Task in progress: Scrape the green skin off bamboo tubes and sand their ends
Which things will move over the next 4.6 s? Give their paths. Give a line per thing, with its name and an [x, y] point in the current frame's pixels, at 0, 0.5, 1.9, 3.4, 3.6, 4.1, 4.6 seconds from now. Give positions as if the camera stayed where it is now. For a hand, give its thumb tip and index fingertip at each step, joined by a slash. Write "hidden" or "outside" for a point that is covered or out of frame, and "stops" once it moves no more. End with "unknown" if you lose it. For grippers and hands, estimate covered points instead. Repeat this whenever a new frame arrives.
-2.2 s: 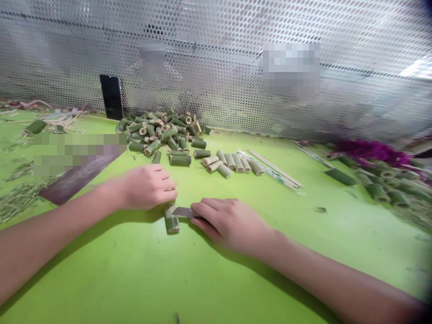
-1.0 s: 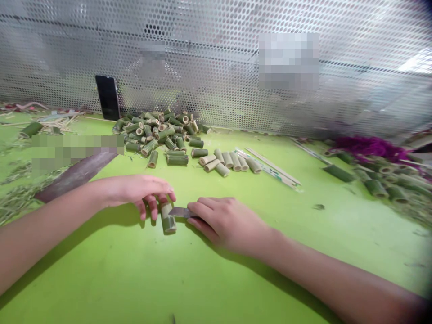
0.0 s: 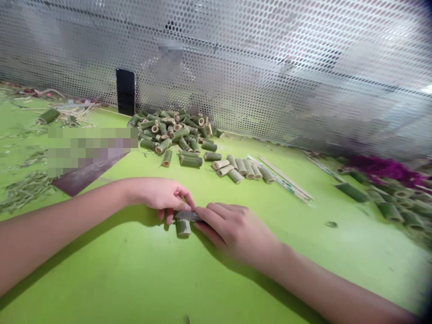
small metal knife: [192, 217] [193, 222] [198, 264] [192, 215] [192, 215] [191, 242] [193, 216]
left hand: [190, 212]/[193, 215] [192, 215]/[199, 211] [187, 211]/[196, 203] [192, 209]/[202, 206] [196, 208]/[204, 205] [192, 207]/[202, 201] [196, 207]/[203, 207]
right hand: [196, 223]/[194, 218] [197, 229]/[201, 231] [200, 262]/[210, 264] [193, 220]/[194, 219] [195, 220]/[196, 220] [196, 246]/[205, 250] [197, 220]/[198, 222]

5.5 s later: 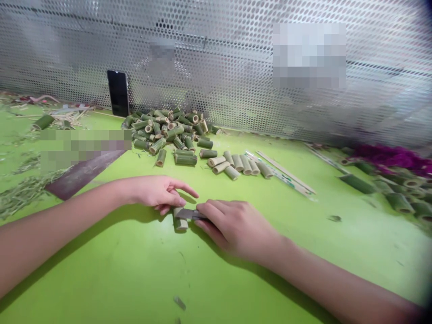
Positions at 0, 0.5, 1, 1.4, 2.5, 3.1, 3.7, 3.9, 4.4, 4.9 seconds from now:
small metal knife: [194, 214] [190, 210] [198, 234] [195, 210] [193, 212] [191, 211] [190, 211] [191, 213] [204, 232] [195, 212]
left hand: [188, 206]/[195, 199] [192, 203]/[196, 197] [191, 204]/[196, 197] [195, 202]/[197, 199] [196, 201]/[195, 200] [187, 204]/[193, 200] [183, 203]/[192, 199] [184, 207]/[194, 199] [181, 208]/[194, 198] [186, 206]/[197, 201]
right hand: [196, 218]/[199, 220] [192, 215]/[194, 215] [203, 237]/[205, 240] [196, 216]/[196, 214] [194, 217]/[196, 216] [193, 216]/[196, 217] [189, 217]/[192, 218] [193, 221]/[198, 226] [205, 237]/[208, 241] [197, 215]/[197, 216]

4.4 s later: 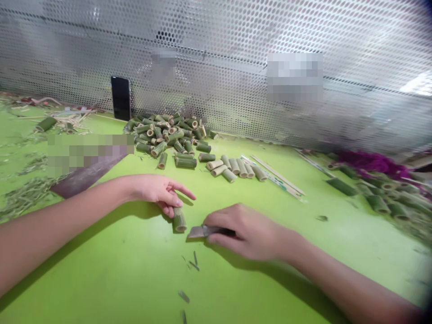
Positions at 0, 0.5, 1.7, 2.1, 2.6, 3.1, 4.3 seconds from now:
small metal knife: [206, 231] [196, 212] [190, 214] [199, 228] [195, 210] [186, 241] [197, 223]
left hand: [184, 209]/[195, 199] [188, 207]/[198, 202] [184, 207]/[193, 203] [186, 217]/[193, 208] [184, 208]/[196, 204] [185, 205]/[190, 198] [190, 212]/[196, 205]
right hand: [206, 236]/[209, 240] [199, 216]/[198, 217] [192, 219]/[195, 223] [199, 235]/[204, 242] [198, 215]/[198, 216] [190, 245]/[196, 248] [198, 228]/[203, 233]

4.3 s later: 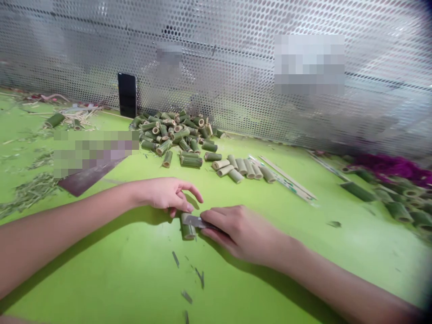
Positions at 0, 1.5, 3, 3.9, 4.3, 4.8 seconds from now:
short green bamboo tube: [188, 226] [188, 231] [186, 214] stops
small metal knife: [201, 223] [204, 226] [198, 211] [201, 208] [197, 207] [198, 207]
left hand: [194, 212]/[201, 205] [196, 216]/[198, 207] [194, 203]/[196, 194] [192, 205]/[198, 197] [190, 202]/[198, 197] [194, 203]/[199, 197]
right hand: [202, 229]/[207, 234] [204, 231]/[211, 238] [198, 217]/[203, 220] [202, 213]/[205, 215] [198, 212]/[202, 214] [198, 211]/[200, 213]

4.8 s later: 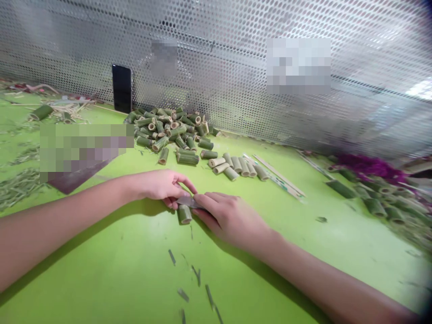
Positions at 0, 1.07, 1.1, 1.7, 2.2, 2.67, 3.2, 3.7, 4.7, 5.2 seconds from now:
short green bamboo tube: [184, 212] [183, 214] [183, 213] [181, 217] [178, 219] [179, 216] [176, 222] [179, 216] [181, 214] [181, 213]
small metal knife: [194, 203] [193, 205] [193, 205] [193, 208] [189, 213] [195, 214] [189, 214] [194, 209] [191, 208] [190, 206]
left hand: [190, 200]/[195, 194] [190, 199]/[195, 191] [190, 199]/[195, 191] [191, 205]/[195, 199] [187, 202]/[194, 199] [189, 201]/[193, 199] [188, 207]/[194, 203] [188, 200]/[191, 198] stops
right hand: [193, 208]/[196, 210] [194, 210]/[199, 215] [194, 211]/[200, 216] [197, 213]/[198, 214] [192, 220]/[197, 224] [198, 219]/[199, 221] [190, 220]/[198, 225] [196, 214]/[200, 217] [193, 214]/[194, 214] [192, 212]/[194, 216]

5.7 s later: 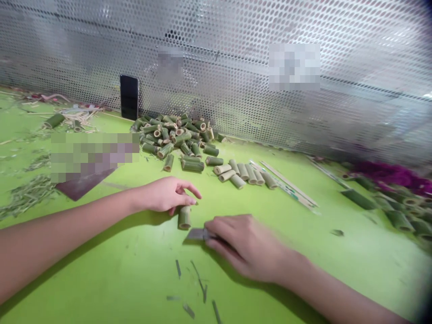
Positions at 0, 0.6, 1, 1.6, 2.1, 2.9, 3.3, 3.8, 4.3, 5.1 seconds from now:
short green bamboo tube: [184, 217] [184, 220] [185, 222] [182, 214] [186, 220] [182, 217] [185, 222] [186, 226] stops
small metal knife: [203, 235] [197, 213] [194, 214] [193, 261] [196, 213] [198, 244] [194, 212] [195, 221] [198, 219] [201, 229]
left hand: [198, 204]/[198, 201] [189, 208]/[196, 204] [192, 207]/[196, 206] [191, 204]/[193, 202] [193, 206]/[198, 205] [192, 204]/[191, 200] [192, 206]/[196, 205] [192, 211]/[193, 206] stops
right hand: [207, 240]/[209, 245] [198, 219]/[201, 220] [196, 222]/[197, 221] [198, 258]/[204, 262] [201, 220]/[201, 219] [204, 249]/[205, 252] [199, 218]/[200, 218] [195, 229]/[200, 233] [201, 225]/[203, 225] [204, 237]/[212, 244]

